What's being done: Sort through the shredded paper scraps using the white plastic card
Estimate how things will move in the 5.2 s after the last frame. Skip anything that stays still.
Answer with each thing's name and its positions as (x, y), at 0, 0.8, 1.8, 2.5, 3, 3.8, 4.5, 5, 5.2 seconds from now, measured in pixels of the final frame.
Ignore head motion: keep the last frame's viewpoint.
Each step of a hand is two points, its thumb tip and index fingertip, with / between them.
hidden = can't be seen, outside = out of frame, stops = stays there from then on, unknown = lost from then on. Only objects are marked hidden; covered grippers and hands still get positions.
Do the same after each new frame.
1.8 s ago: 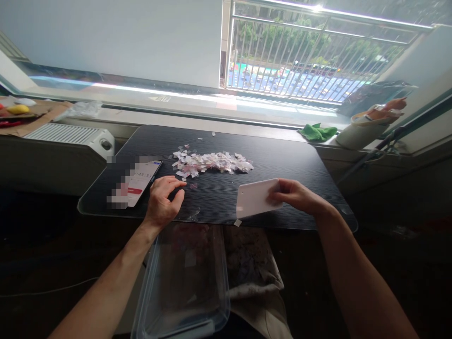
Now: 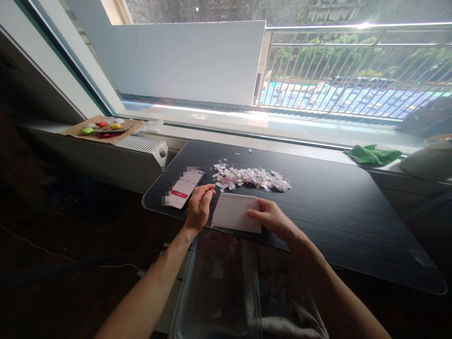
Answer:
white plastic card: (237, 213) hidden (296, 212) (300, 220) (301, 225) (286, 210) (291, 213) (301, 219) (300, 219)
left hand: (208, 191)/(215, 189) (213, 193)/(216, 189) (214, 193)/(216, 190) (219, 197)/(222, 193) (221, 198)/(223, 194) (220, 197)/(223, 194) (238, 216)/(246, 211) (246, 230)/(254, 224) (246, 231)/(252, 225)

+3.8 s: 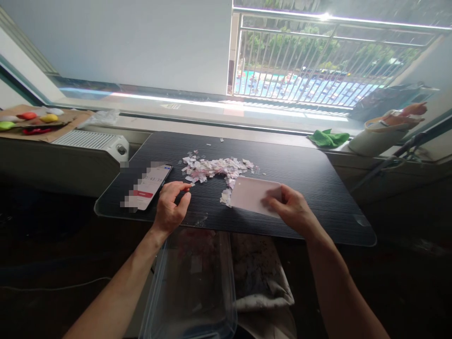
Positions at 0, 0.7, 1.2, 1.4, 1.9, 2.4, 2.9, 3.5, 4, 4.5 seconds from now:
white plastic card: (256, 196) (260, 199) (269, 203) (268, 203) (260, 204) (261, 210) (272, 208) (268, 209) (272, 209) (277, 215)
left hand: (188, 192)/(192, 189) (209, 209)/(218, 202) (219, 221)/(227, 214) (218, 222)/(225, 216) (217, 223)/(224, 217) (220, 222)/(228, 215) (225, 219)/(232, 211) (231, 218)/(238, 212) (226, 218)/(233, 212) (230, 233)/(240, 224)
right hand: (266, 200)/(268, 200) (270, 203)/(272, 202) (278, 206)/(279, 206) (277, 206)/(278, 205) (268, 207)/(273, 211) (271, 214)/(273, 214) (283, 213)/(285, 213) (279, 213)/(282, 215) (282, 214)/(286, 217) (287, 218)/(290, 220)

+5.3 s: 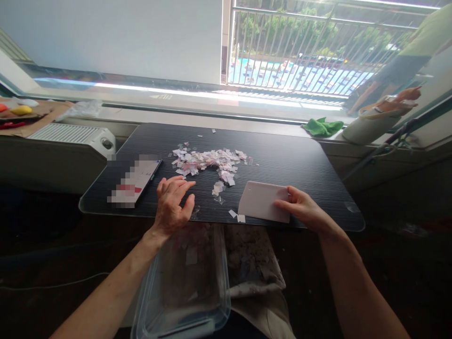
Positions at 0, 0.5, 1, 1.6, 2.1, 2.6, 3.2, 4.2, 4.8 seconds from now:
white plastic card: (264, 202) (269, 202) (256, 201) (272, 193) (245, 194) (239, 194) (235, 206) (251, 202) (270, 206)
right hand: (273, 203)/(278, 198) (277, 205)/(282, 199) (264, 202)/(270, 198) (278, 198)/(284, 192) (252, 196)/(257, 191) (246, 197)/(252, 193) (243, 208)/(248, 204) (260, 205)/(265, 199) (279, 208)/(284, 204)

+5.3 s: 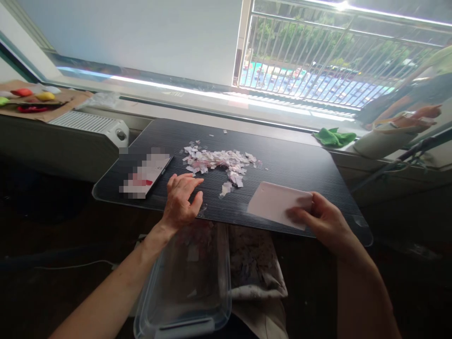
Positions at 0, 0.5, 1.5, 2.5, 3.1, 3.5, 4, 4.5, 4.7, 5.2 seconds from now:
white plastic card: (278, 205) (247, 190) (257, 197) (284, 194) (275, 210) (279, 216) (246, 198) (248, 200) (253, 192) (257, 192)
left hand: (200, 192)/(203, 183) (199, 192)/(204, 183) (199, 192)/(205, 184) (203, 195)/(207, 190) (203, 195)/(205, 189) (201, 194)/(204, 189) (194, 189)/(200, 185) (195, 190)/(200, 185) (197, 191)/(202, 187) (208, 200)/(215, 191)
right hand: (287, 210)/(292, 206) (254, 194)/(258, 189) (266, 201)/(270, 196) (293, 199)/(299, 195) (284, 212)/(283, 206) (289, 219)/(293, 216) (254, 203)/(258, 200) (253, 206)/(258, 201) (259, 199)/(266, 193) (261, 198)/(268, 193)

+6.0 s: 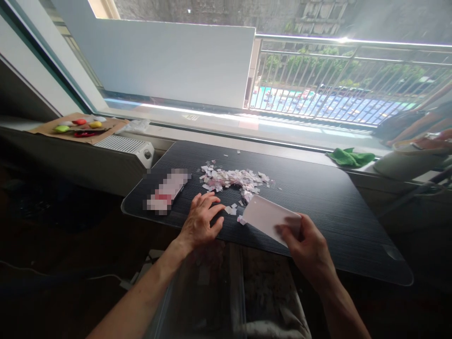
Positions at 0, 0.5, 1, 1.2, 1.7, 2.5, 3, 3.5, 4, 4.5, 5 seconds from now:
white plastic card: (272, 220) (289, 224) (299, 227) (295, 213) (286, 230) (261, 207) (260, 207) (269, 208) (241, 200) (243, 203) (242, 211)
left hand: (221, 217)/(225, 209) (220, 216)/(224, 209) (220, 215)/(223, 208) (220, 215)/(223, 208) (220, 215)/(223, 208) (216, 212)/(221, 208) (216, 212)/(221, 208) (217, 213)/(222, 208) (210, 208)/(216, 203) (207, 207)/(214, 204) (202, 204)/(209, 202)
right hand: (282, 224)/(286, 220) (298, 228)/(302, 227) (309, 231)/(314, 229) (306, 218)/(309, 214) (296, 233)/(297, 228) (268, 214)/(272, 210) (269, 212)/(274, 208) (277, 214)/(281, 210) (250, 204)/(254, 204) (252, 207)/(256, 204) (252, 216)/(255, 212)

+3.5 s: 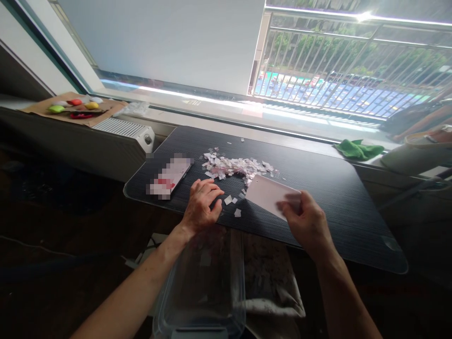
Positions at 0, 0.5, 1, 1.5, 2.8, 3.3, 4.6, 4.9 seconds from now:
white plastic card: (273, 197) (245, 188) (246, 191) (245, 198) (269, 207) (272, 201) (290, 221) (299, 236)
left hand: (220, 199)/(225, 195) (213, 195)/(219, 190) (210, 193)/(217, 191) (205, 190)/(212, 189) stops
right hand: (281, 202)/(285, 198) (254, 192)/(258, 192) (256, 195)/(259, 192) (255, 204)/(258, 200) (280, 211)/(283, 210) (279, 205)/(283, 202) (303, 224)/(306, 222) (309, 237)/(314, 236)

